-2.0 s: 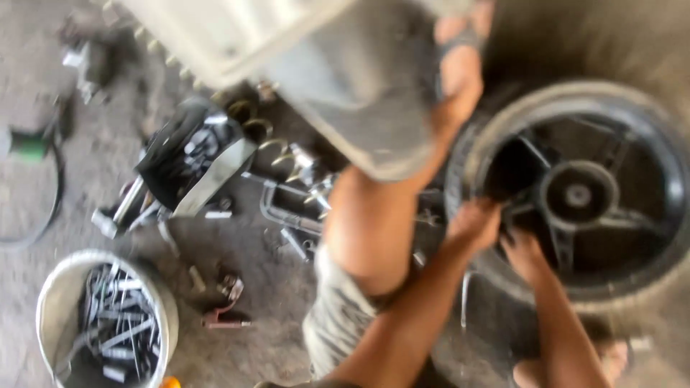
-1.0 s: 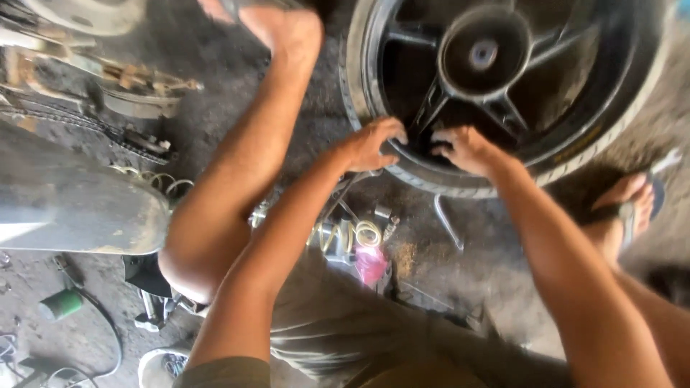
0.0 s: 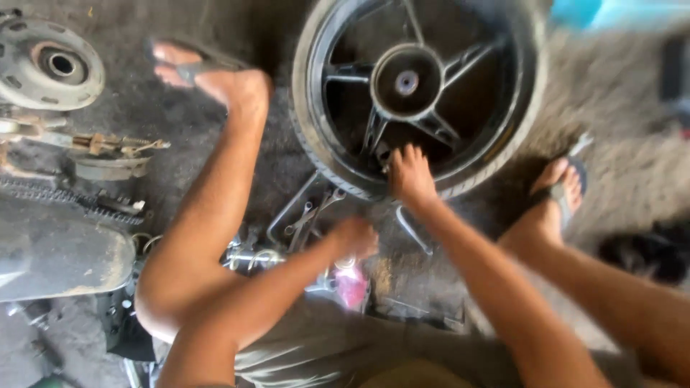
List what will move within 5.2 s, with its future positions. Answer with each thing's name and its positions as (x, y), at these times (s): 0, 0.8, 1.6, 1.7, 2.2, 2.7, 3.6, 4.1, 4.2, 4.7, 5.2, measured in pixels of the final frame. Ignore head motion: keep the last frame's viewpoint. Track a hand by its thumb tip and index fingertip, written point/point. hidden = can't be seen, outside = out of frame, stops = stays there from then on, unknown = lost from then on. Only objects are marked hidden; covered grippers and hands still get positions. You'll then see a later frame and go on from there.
small silver combination wrench: (579, 147) (565, 149) (419, 180) (417, 182) (415, 181) (421, 186) (423, 185) (424, 184) (424, 184) (414, 185) (405, 185)
left hand: (370, 242)/(365, 241) (382, 205)/(379, 188) (384, 222)/(396, 163) (377, 216)/(392, 172) (380, 209)/(396, 173) (387, 216)/(397, 180) (386, 208)/(395, 180) (389, 211)/(398, 178) (387, 213)/(397, 177) (386, 211)/(396, 178) (388, 213)/(402, 168)
right hand: (384, 179)/(391, 167) (554, 154)/(570, 160) (416, 167)/(416, 173) (413, 174)/(412, 183) (410, 176)/(407, 181) (427, 180)/(421, 183) (401, 191)/(393, 191) (404, 187)/(400, 183) (426, 183)/(419, 183) (411, 184)/(411, 183) (393, 183)/(389, 186)

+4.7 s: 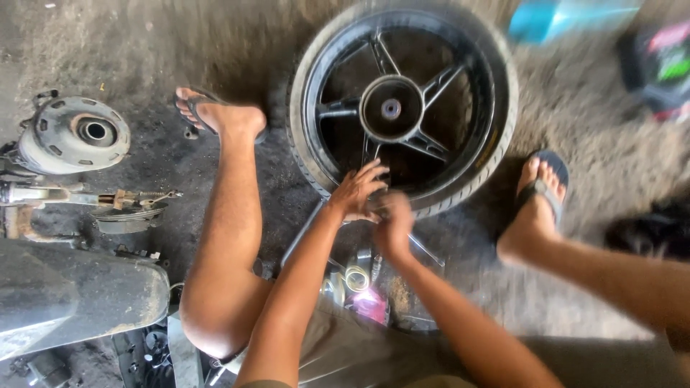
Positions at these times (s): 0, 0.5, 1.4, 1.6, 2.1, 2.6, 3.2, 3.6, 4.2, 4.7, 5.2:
small silver combination wrench: (399, 192) (390, 194) (425, 265) (432, 279) stops
yellowish coiled air hose with inflator chuck: (356, 279) (356, 279) (365, 228) (384, 210) (395, 202) (395, 200) (394, 197) (393, 198) (394, 205) stops
left hand: (379, 221)/(385, 187) (381, 222)/(389, 177) (382, 226)/(388, 170) (379, 229)/(389, 168) (379, 230)/(387, 169) (383, 209)/(390, 176) (383, 224)/(389, 175) (381, 224)/(389, 177) (380, 210)/(384, 188) (372, 203)/(381, 193) (377, 229)/(381, 195)
right hand: (396, 192)/(398, 191) (379, 194)/(376, 197) (386, 219)/(395, 213) (401, 176)/(410, 170) (408, 185)/(406, 179) (406, 186)/(401, 175) (408, 184)/(402, 175) (405, 185)/(399, 176) (403, 191)/(398, 181) (404, 195)/(399, 185) (403, 195)/(401, 186)

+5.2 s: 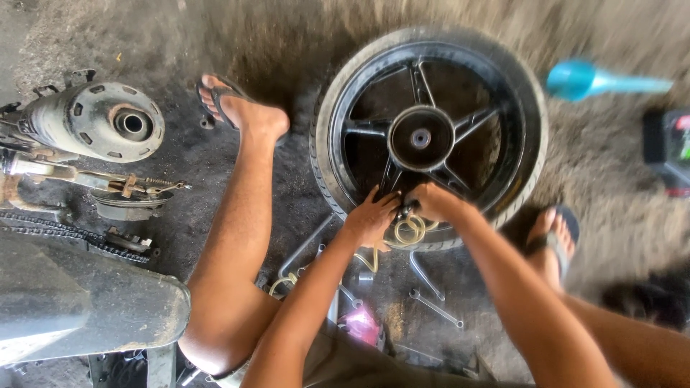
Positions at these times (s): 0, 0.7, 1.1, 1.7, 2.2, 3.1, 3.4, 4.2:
left hand: (387, 248)/(394, 214) (387, 252)/(394, 211) (389, 251)/(397, 211) (388, 252)/(396, 213) (392, 231)/(399, 209) (389, 221)/(401, 211) stops

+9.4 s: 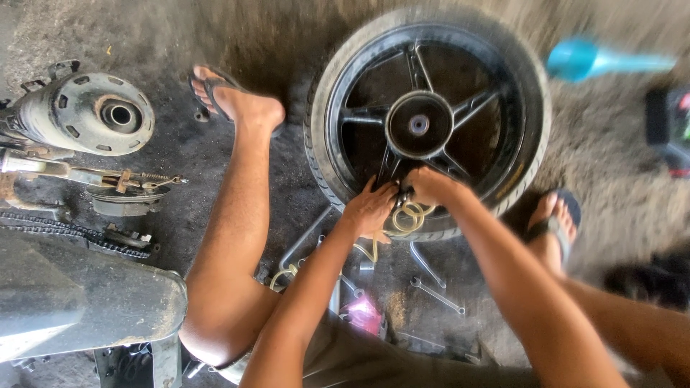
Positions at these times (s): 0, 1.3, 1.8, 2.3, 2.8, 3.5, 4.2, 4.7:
yellowish coiled air hose with inflator chuck: (406, 217) (362, 257) (346, 283) stops
curved steel tire lever: (426, 265) (426, 265) (426, 265) (426, 265) (426, 265) (410, 218) hidden hidden
left hand: (385, 212)/(397, 200) (355, 213)/(370, 159) (351, 184)/(346, 151) (381, 189)/(381, 160) (389, 182)/(386, 180) stops
right hand: (413, 204)/(413, 194) (377, 238)/(377, 236) (365, 276)/(377, 262) (373, 273)/(378, 252) (378, 262)/(376, 254) (407, 237)/(410, 227) (403, 238)/(406, 243) (401, 242)/(405, 241)

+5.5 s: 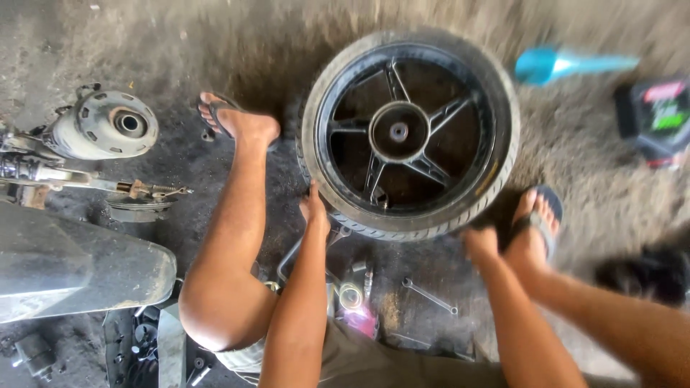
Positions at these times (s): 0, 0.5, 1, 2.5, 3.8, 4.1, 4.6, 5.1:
black five-spoke motorcycle wheel with tire: (399, 131) (415, 154) (431, 207) (350, 86) (365, 63) (366, 64) (357, 75) (413, 97)
curved steel tire lever: hidden (478, 276) hidden (498, 194) (505, 183) (506, 183) (506, 182) (501, 201)
left hand: (316, 177)/(309, 191) (337, 184)/(320, 198) (379, 285)/(361, 282) (244, 15)/outside (232, 17)/outside (239, 21)/outside (245, 35)/outside (344, 50)/outside
right hand: (458, 238)/(457, 241) (524, 214)/(524, 221) (602, 209)/(581, 215) (486, 185)/(490, 190) (492, 183)/(501, 184) (493, 184)/(504, 183) (492, 182)/(502, 182) (496, 173)/(504, 177)

